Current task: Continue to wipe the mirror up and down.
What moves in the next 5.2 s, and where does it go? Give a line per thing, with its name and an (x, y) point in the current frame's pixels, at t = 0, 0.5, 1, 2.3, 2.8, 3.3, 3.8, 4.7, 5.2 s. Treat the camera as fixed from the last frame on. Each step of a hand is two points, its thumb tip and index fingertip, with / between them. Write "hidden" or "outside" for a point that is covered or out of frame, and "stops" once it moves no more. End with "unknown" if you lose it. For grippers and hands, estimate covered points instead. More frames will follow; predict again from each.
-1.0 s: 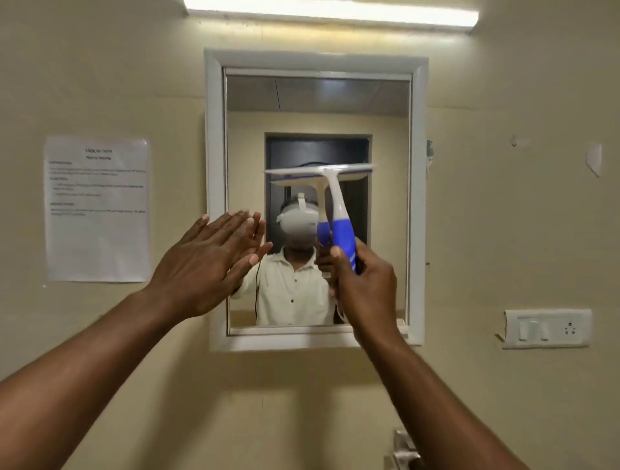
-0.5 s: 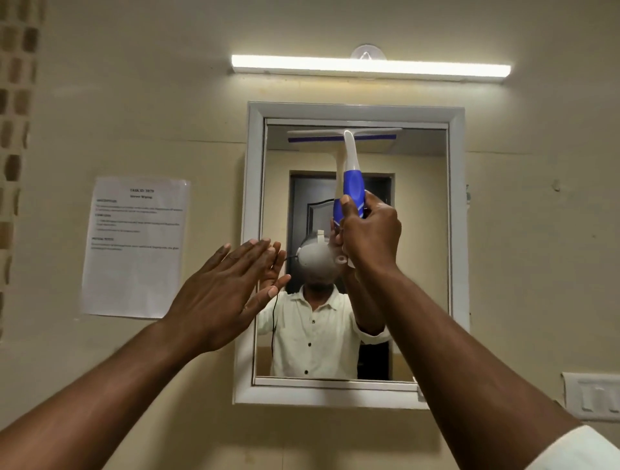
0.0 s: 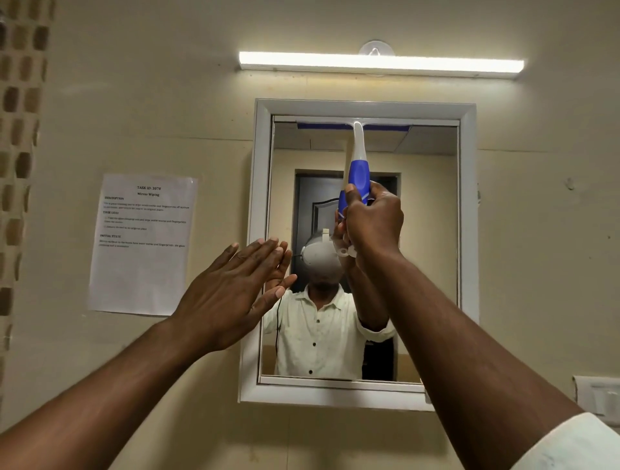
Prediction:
blue and white squeegee: (359, 160) (360, 168) (359, 218) (355, 467) (345, 367) (325, 167) (326, 162) (325, 248) (322, 346)
left hand: (281, 287)/(279, 237) (286, 292)/(284, 241) (289, 314)/(288, 264) (272, 448)/(270, 388) (265, 367)/(263, 312) (258, 171)/(248, 133) (263, 175)/(255, 137) (270, 263)/(267, 223) (253, 335)/(250, 293)
right hand: (347, 187)/(362, 181) (347, 196)/(364, 188) (347, 249)/(365, 239) outside (332, 413)/(333, 407) (314, 193)/(331, 187) (314, 187)/(330, 181) (312, 278)/(333, 266) (309, 386)/(328, 363)

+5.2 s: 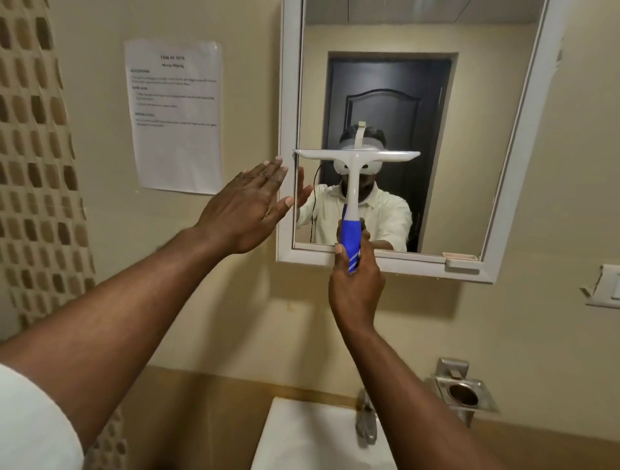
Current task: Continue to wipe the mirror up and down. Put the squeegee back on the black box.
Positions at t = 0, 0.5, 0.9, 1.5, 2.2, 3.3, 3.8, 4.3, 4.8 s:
blue and white squeegee: (353, 213) (342, 292) (339, 311) (339, 312) (335, 293) (132, 407) outside outside outside
left hand: (289, 197)/(285, 162) (282, 271)/(278, 237) (285, 298)/(281, 263) (305, 315)/(300, 277) (329, 310)/(336, 317) (133, 427)/(113, 456) outside outside outside
right hand: (339, 245)/(357, 230) (331, 322)/(340, 313) (325, 340)/(339, 332) (324, 343)/(338, 332) (319, 326)/(328, 310) (126, 458)/(124, 460) outside outside outside

